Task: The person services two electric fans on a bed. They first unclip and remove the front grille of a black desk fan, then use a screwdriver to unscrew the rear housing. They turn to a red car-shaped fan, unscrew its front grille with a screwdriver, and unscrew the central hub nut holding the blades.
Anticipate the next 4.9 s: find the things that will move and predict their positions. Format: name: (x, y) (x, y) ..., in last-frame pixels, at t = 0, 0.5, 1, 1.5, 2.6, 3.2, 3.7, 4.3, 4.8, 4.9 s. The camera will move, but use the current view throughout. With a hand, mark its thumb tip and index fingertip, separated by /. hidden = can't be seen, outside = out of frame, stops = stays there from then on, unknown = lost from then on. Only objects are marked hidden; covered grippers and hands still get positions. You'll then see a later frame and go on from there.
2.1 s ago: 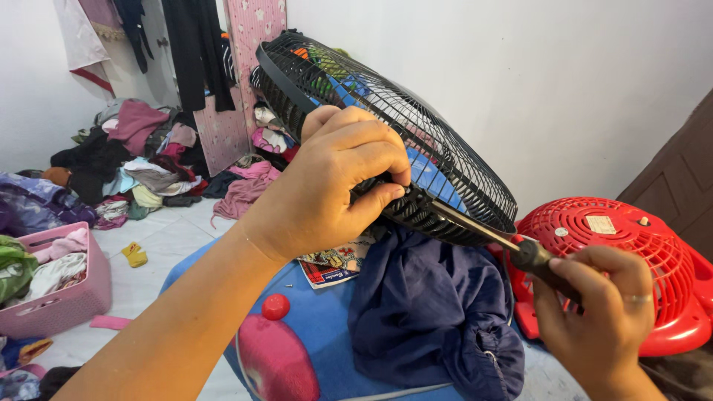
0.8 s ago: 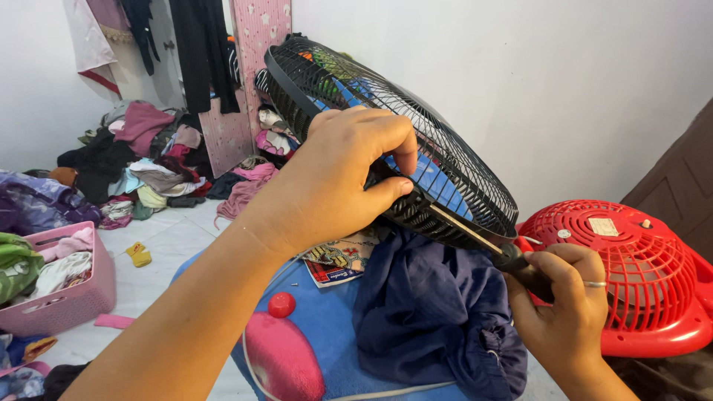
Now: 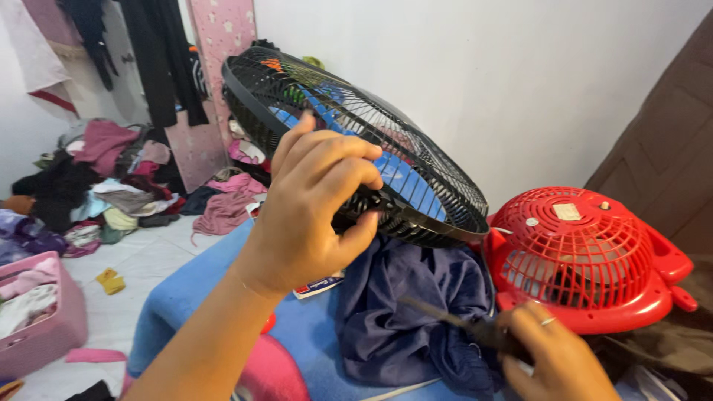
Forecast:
black fan with blue blades: (354, 145) (348, 145) (332, 133) (340, 130) (351, 139) (357, 159) stops
dark-handled screwdriver: (485, 331) (515, 372) stops
round red cap: (269, 323) (269, 323) (269, 323) (269, 323) (269, 323) (269, 323) (249, 333) (326, 295) (612, 388) outside
left hand: (376, 213)/(371, 187) (379, 214)/(357, 178) (357, 190)/(357, 185) (370, 194)/(369, 176) (394, 198)/(387, 197) (284, 317)/(278, 295) (250, 329)/(252, 313) (304, 281)/(335, 278) (605, 396)/(607, 381) outside
right hand: (509, 356)/(505, 323) (462, 278)/(470, 251) (387, 208)/(401, 198) (396, 199)/(413, 197) (415, 218)/(432, 211) (383, 279)/(393, 269) (270, 303)/(269, 299) (417, 319)/(420, 315) outside outside

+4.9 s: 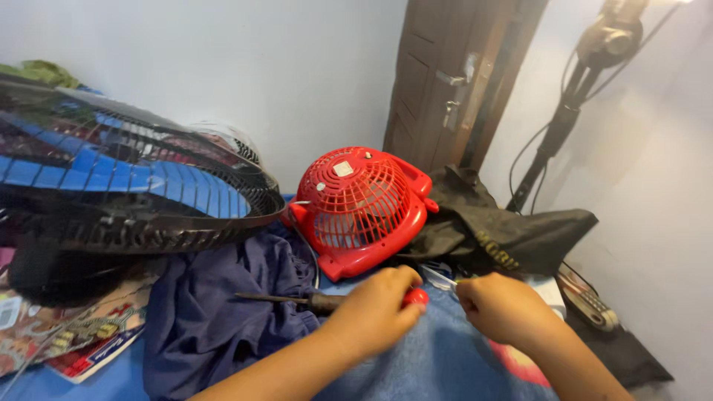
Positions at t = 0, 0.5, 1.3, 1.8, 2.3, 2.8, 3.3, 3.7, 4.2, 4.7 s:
black fan with blue blades: (117, 178) (117, 178) (26, 171) outside hidden hidden hidden hidden hidden hidden
round red cap: (416, 299) (409, 315) stops
left hand: (420, 308)/(414, 286) (311, 278)/(298, 265) (45, 225)/(45, 198) outside unknown
right hand: (471, 309)/(471, 306) (409, 260)/(408, 243) (223, 149)/(237, 146) outside unknown

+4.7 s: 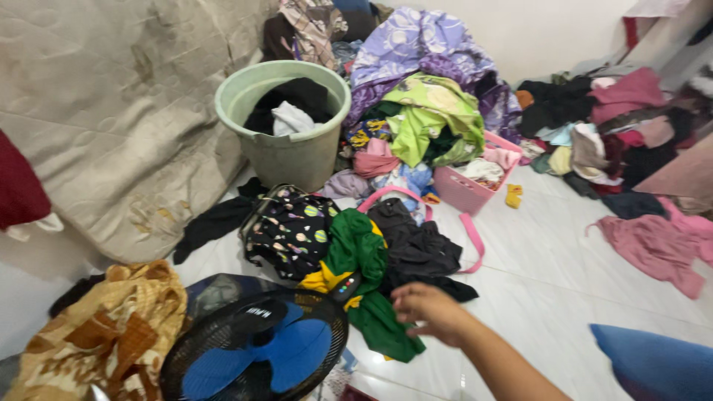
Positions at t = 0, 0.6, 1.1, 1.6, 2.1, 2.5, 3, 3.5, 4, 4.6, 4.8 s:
left hand: (263, 269)/(254, 276) (408, 205)/(385, 191) unknown
right hand: (398, 302)/(391, 296) outside/(671, 266) unknown

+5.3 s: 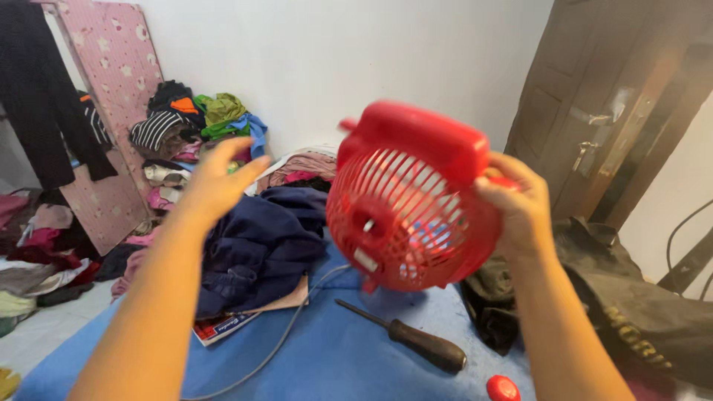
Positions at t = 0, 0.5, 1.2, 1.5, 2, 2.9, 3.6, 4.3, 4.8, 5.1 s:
dark-handled screwdriver: (403, 333) (403, 333) (403, 333) (403, 333) (406, 323) (530, 276) (567, 281) (539, 280) (560, 276) (549, 290)
red car-shaped fan: (414, 200) (402, 215) (403, 218) (407, 215) (394, 213) (400, 213) stops
left hand: (280, 155)/(261, 128) (404, 169)/(380, 119) (369, 159)/(374, 122) (375, 156)/(374, 120) (367, 158)/(349, 136) (374, 161)/(357, 141) (380, 163)/(366, 141) (377, 162)/(362, 143) (381, 161)/(364, 141) (382, 161)/(368, 141)
right hand: (484, 187)/(479, 160) (484, 177)/(472, 182) (482, 176)/(459, 183) (470, 181)/(453, 185) (426, 356)/(424, 327) (560, 312)/(554, 271) (588, 320)/(581, 276) (561, 316)/(558, 273) (583, 313)/(576, 271) (588, 318)/(576, 276)

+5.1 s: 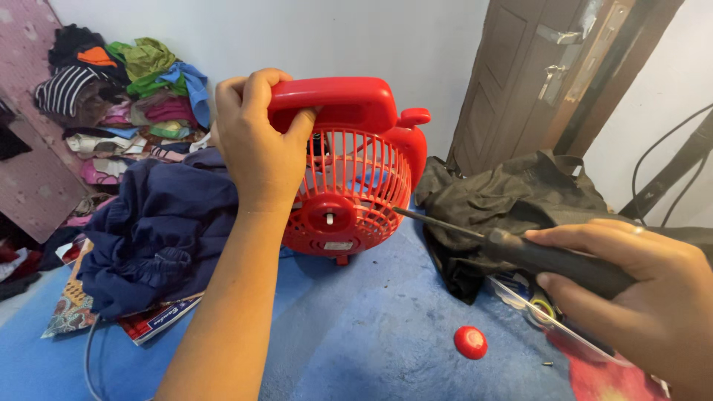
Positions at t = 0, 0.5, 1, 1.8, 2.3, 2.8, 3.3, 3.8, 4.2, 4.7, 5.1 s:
dark-handled screwdriver: (513, 247) (490, 211) (463, 221) (468, 200) (446, 219) (497, 193) (458, 234) (430, 231) (431, 220) (439, 203) (460, 297)
red car-shaped fan: (345, 173) (346, 170) (340, 169) (354, 189) (320, 226) (332, 210) (331, 194) (331, 199) (339, 197) (336, 200) (298, 193)
left hand: (310, 108)/(286, 82) (317, 110)/(292, 79) (324, 113)/(298, 77) (286, 94)/(303, 67) (296, 140)/(283, 106) (372, 97)/(354, 90) (358, 86)/(326, 82) (350, 92)/(317, 87) (366, 96)/(334, 86) (369, 101)/(337, 91) (349, 93)/(300, 79)
right hand: (555, 275)/(543, 229) (509, 257)/(520, 210) (488, 262)/(490, 217) (493, 224)/(484, 205) (458, 247)/(453, 223) (514, 222)/(508, 197) (487, 260)/(493, 230) (456, 256)/(458, 223) (450, 242)/(456, 214) (486, 228)/(459, 220) (485, 323)/(482, 292)

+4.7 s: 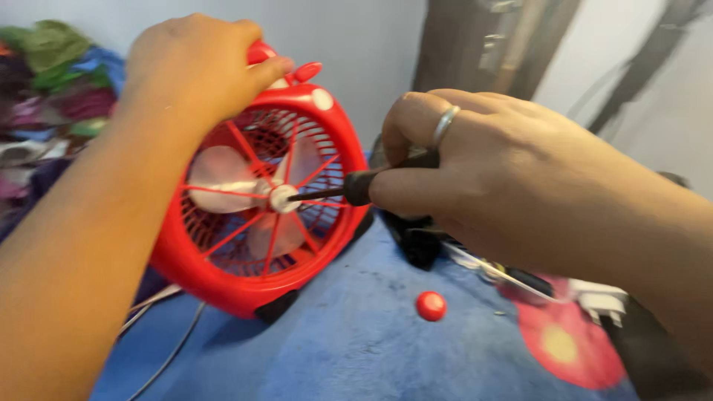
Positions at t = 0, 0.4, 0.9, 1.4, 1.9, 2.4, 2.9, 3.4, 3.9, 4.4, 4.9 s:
dark-handled screwdriver: (373, 185) (413, 286) (385, 295) stops
red car-shaped fan: (265, 192) (215, 188) (198, 196) (203, 196) (156, 200) (147, 200) stops
small black pouch: hidden hidden hidden hidden (410, 131) (339, 118) (341, 170) (357, 197) (367, 207) (362, 205) (377, 196)
left hand: (289, 68)/(248, 58) (261, 58)/(196, 43) (243, 89)/(177, 32) (234, 107)/(202, 32) (176, 111)/(106, 40) (366, 82)/(333, 88) (347, 138)/(386, 143) (372, 163)/(399, 171) (394, 187)/(364, 160) (383, 180)/(370, 162) (389, 202)/(391, 165)
right hand: (430, 209)/(397, 204) (441, 311)/(435, 279) (455, 202)/(469, 179) (357, 165)/(377, 137) (410, 127)/(422, 105) (367, 149)/(362, 114) (380, 147)/(382, 98) (390, 153)/(398, 149) (387, 172)/(395, 163) (389, 174)/(390, 162) (412, 154)/(420, 144)

